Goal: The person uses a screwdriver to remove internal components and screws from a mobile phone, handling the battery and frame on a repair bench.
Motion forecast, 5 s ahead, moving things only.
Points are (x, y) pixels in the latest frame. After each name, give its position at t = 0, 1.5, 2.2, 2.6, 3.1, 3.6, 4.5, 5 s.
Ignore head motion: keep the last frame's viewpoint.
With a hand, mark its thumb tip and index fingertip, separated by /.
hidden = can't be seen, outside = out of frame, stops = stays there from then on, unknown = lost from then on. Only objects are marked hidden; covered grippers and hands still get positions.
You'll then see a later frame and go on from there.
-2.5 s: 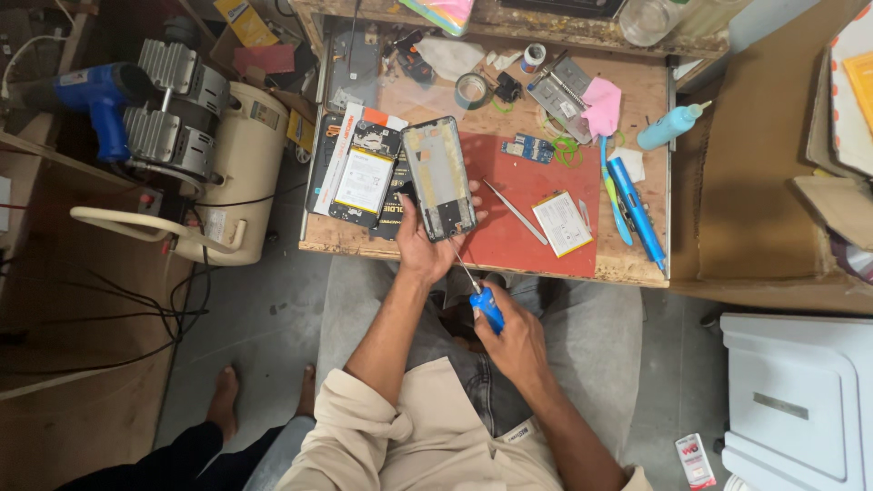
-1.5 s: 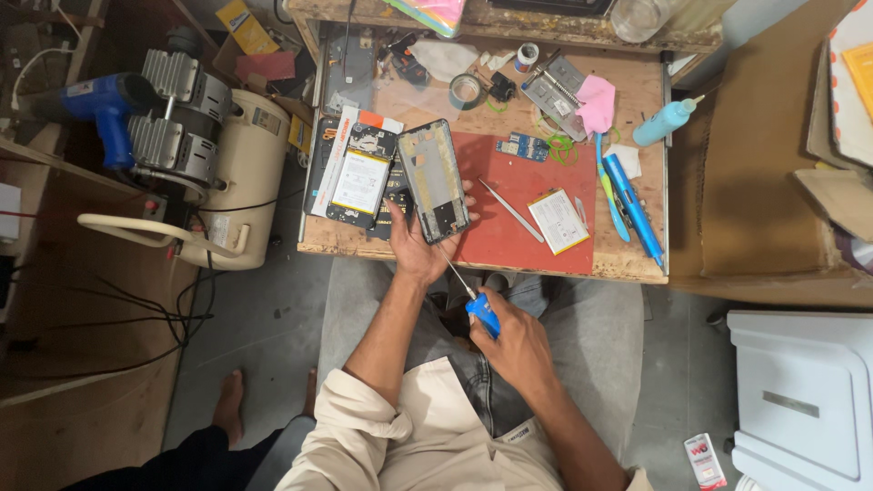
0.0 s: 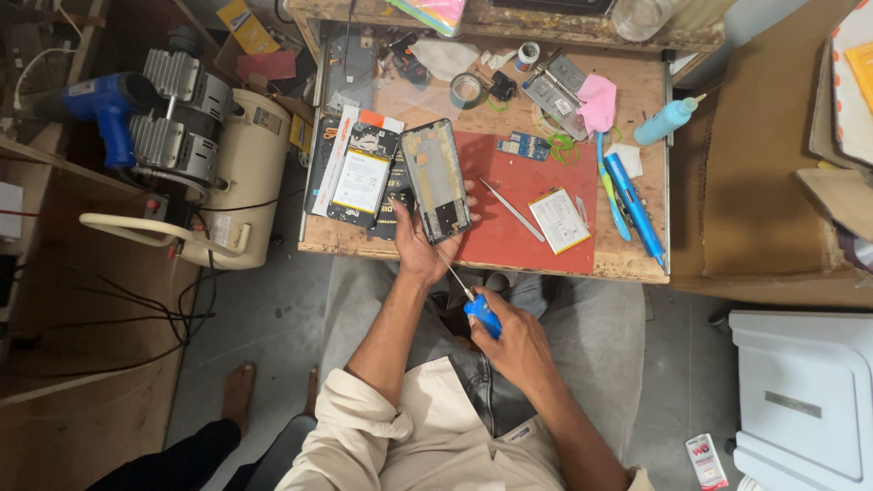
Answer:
left hand: (389, 200)/(450, 174) (395, 199)/(449, 175) (402, 198)/(456, 176) (401, 200)/(449, 172) (405, 200)/(454, 170) (409, 200)/(459, 173) (416, 204)/(460, 172) (416, 206)/(471, 177)
right hand: (475, 321)/(478, 287) (458, 324)/(454, 303) (459, 322)/(455, 300) (457, 321)/(454, 298) (457, 321)/(458, 294) stops

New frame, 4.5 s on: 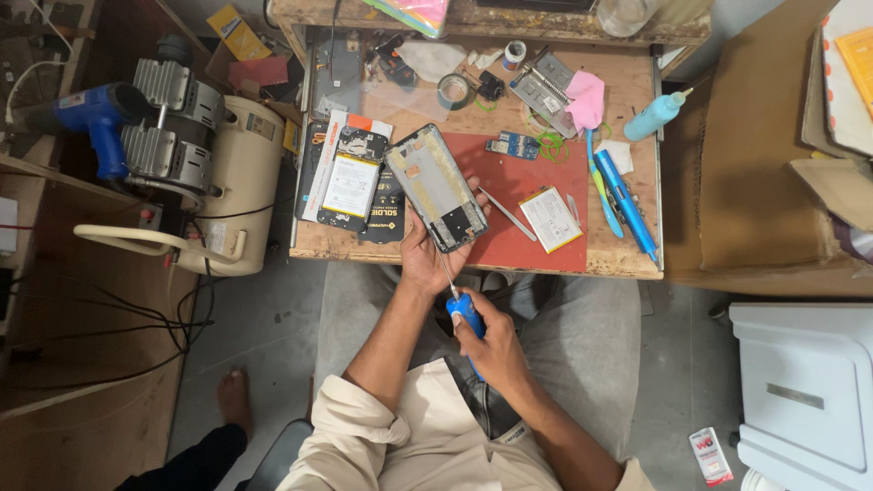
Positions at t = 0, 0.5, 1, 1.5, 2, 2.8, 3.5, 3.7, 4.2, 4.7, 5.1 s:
left hand: (408, 208)/(451, 174) (407, 209)/(463, 178) (411, 211)/(468, 181) (411, 218)/(470, 185) (410, 224)/(470, 186) stops

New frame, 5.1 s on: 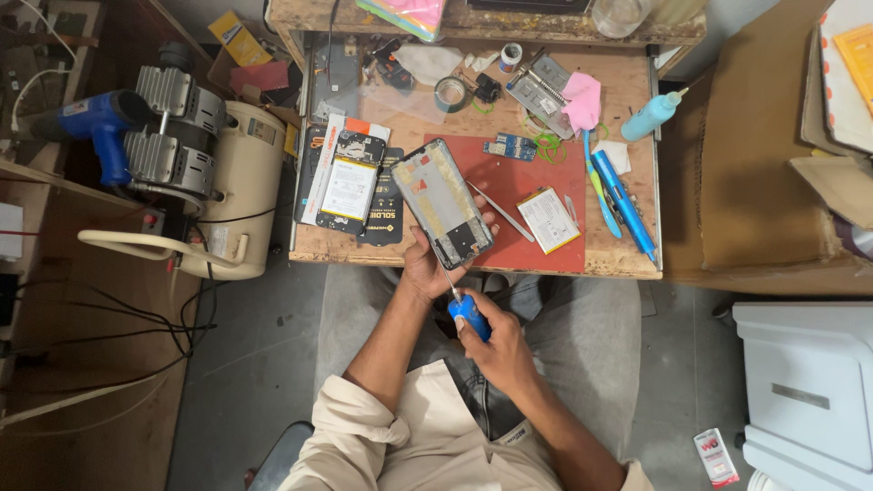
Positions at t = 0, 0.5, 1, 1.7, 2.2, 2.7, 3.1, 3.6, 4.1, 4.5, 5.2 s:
grey and black phone frame: (443, 203) (442, 211) (442, 215) (425, 206) (430, 214) (436, 220) (439, 221) (443, 223) (445, 219) stops
blue electric screwdriver: (467, 314) (465, 318) (465, 318) (464, 318) (463, 319) (463, 322) (464, 322) (465, 319) (488, 299) (491, 274) (460, 257)
left hand: (409, 232)/(468, 193) (419, 245)/(467, 196) (425, 250)/(467, 198) (411, 246)/(447, 192) (421, 255)/(463, 203) (416, 256)/(468, 206) (419, 257)/(471, 208) (425, 258)/(474, 208) (378, 210)/(459, 167) (401, 198)/(464, 180) (406, 198)/(464, 187)
right hand: (458, 322)/(457, 293) (456, 325)/(453, 295) (456, 326)/(454, 296) (458, 328)/(454, 297) (455, 331)/(451, 298) (454, 332)/(452, 299) (453, 331)/(453, 298) (455, 329)/(454, 296) (479, 308)/(481, 276) (482, 287)/(490, 247) (452, 267)/(461, 230)

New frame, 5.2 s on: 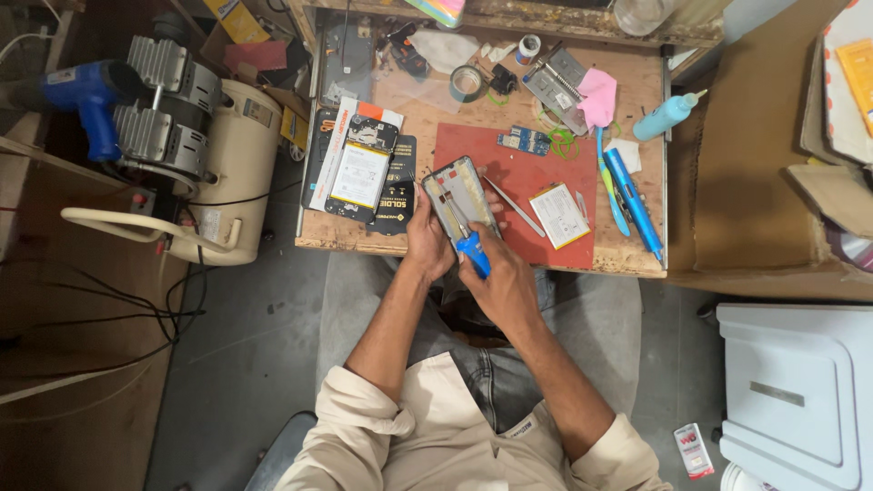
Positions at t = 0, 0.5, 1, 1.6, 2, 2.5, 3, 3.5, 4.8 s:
blue electric screwdriver: (472, 250) (471, 251) (506, 265) (540, 290) (537, 298) (537, 303) (541, 305) (541, 304) (474, 255)
left hand: (416, 186)/(476, 177) (417, 186)/(476, 177) (419, 193)/(484, 178) (435, 232)/(484, 177) (443, 233)/(488, 182) (448, 236)/(491, 184) (450, 242)/(492, 187) (450, 243)/(494, 187) (417, 183)/(484, 178)
right hand: (463, 260)/(475, 222) (462, 261)/(472, 225) (496, 275)/(511, 234) (527, 304)/(531, 253) (527, 312)/(533, 263) (526, 318)/(532, 272) (531, 320)/(537, 272) (531, 321)/(538, 271) (465, 264)/(478, 224)

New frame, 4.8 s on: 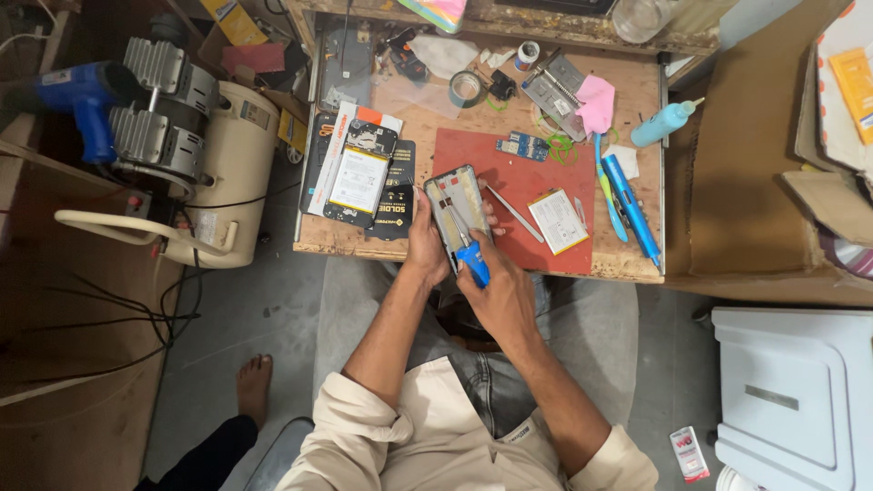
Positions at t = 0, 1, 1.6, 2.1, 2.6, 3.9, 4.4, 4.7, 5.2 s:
blue electric screwdriver: (471, 259) (468, 261) (467, 262) (470, 261) (469, 263) (455, 289) stops
left hand: (414, 187)/(480, 183) (411, 187)/(481, 185) (409, 187)/(481, 184) (410, 188)/(482, 186) (412, 188)/(482, 187) (403, 204)/(469, 184) stops
right hand: (461, 267)/(475, 228) (458, 268)/(470, 232) (458, 273)/(468, 234) (461, 270)/(472, 230) (461, 273)/(468, 233) (443, 293)/(448, 261) (444, 294)/(439, 266) (443, 296)/(444, 269) (447, 295)/(447, 265)

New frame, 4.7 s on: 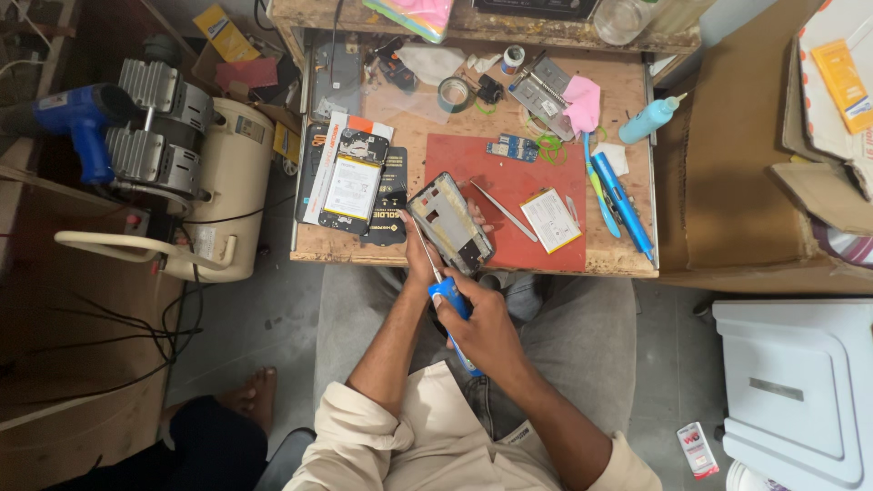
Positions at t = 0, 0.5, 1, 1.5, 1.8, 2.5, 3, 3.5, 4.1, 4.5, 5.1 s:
blue electric screwdriver: (447, 296) (450, 294) (455, 282) (460, 278) (459, 274) (458, 275) (459, 278) (460, 277) (460, 279) (457, 287) (451, 294)
left hand: (396, 212)/(456, 189) (397, 208)/(462, 187) (405, 199)/(477, 200) (401, 197)/(476, 196) (408, 195)/(479, 199) (404, 197)/(477, 194) (404, 198)/(476, 198) (404, 198)/(476, 197) (401, 198)/(474, 197) (400, 202)/(470, 191) (402, 205)/(463, 187)
right hand: (436, 300)/(437, 274) (440, 299)/(440, 269) (447, 290)/(456, 255) (452, 286)/(460, 249) (449, 283)/(459, 245) (450, 284)/(459, 244) (451, 288)/(458, 247) (452, 288)/(459, 248) (452, 290)/(458, 250) (448, 295)/(455, 260) (440, 303)/(449, 265)

